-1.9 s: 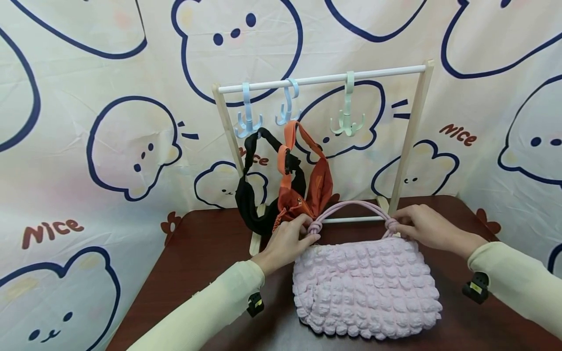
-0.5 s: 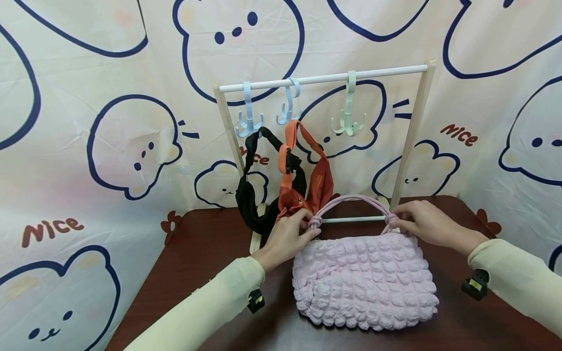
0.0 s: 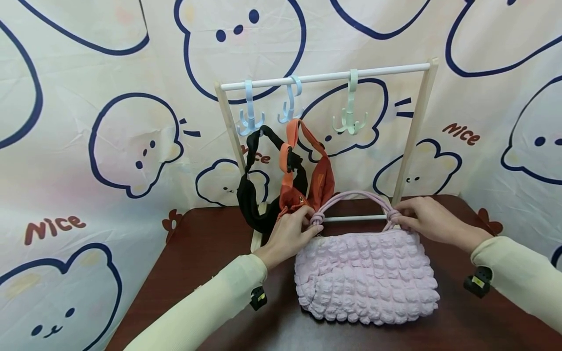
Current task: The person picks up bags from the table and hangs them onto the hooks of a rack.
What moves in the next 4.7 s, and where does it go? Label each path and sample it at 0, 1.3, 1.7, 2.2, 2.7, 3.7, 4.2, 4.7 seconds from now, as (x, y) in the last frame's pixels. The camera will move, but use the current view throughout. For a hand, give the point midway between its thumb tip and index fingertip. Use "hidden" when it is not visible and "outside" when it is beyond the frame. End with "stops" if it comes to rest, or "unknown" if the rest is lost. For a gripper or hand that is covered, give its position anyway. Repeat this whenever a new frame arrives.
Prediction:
pink puffy handbag: (365, 274) (364, 263) (364, 259) (364, 255) (363, 252) (360, 243) (358, 239) (357, 236)
left hand: (314, 223) (315, 214) (315, 212) (315, 209) (315, 207) (315, 201) stops
right hand: (386, 218) (388, 210) (389, 208) (390, 205) (391, 203) (389, 198) (389, 194) (386, 192)

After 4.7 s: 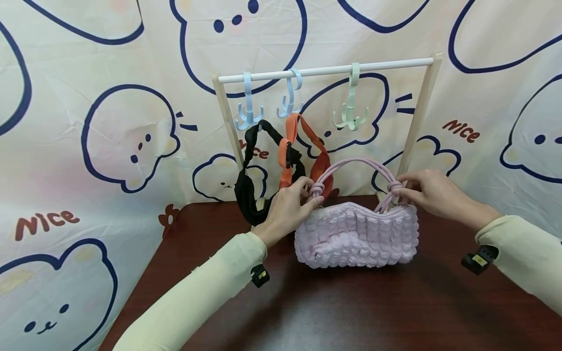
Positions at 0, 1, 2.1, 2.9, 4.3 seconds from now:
pink puffy handbag: (357, 233) (355, 228) (356, 225) (356, 220) (356, 211)
left hand: (313, 193) (312, 189) (312, 186) (313, 179) (312, 173)
right hand: (386, 190) (386, 184) (388, 180) (388, 173) (391, 162)

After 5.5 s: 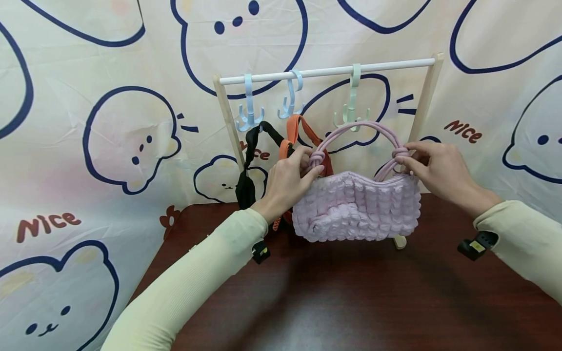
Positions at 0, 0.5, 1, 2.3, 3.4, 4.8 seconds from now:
left hand: (313, 161) (315, 159) (315, 156) (316, 152) stops
right hand: (393, 156) (394, 153) (393, 151) (390, 149) (388, 150) (384, 148)

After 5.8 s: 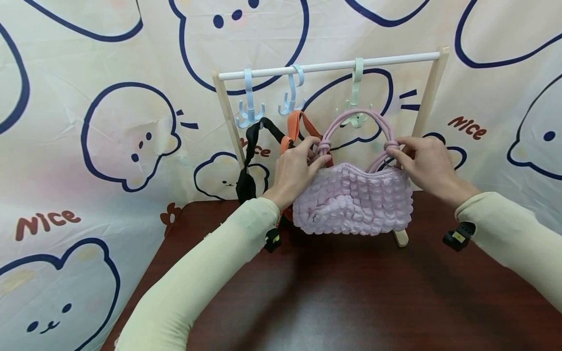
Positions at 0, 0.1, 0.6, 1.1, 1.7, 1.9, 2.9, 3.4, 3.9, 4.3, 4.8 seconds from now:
left hand: (321, 150) (321, 150) (322, 153) (322, 154) (323, 157) (323, 158) (323, 162) (322, 165) (324, 168) (326, 170) (326, 172)
right hand: (384, 147) (383, 148) (380, 152) (379, 154) (379, 156) (379, 156) (377, 162) stops

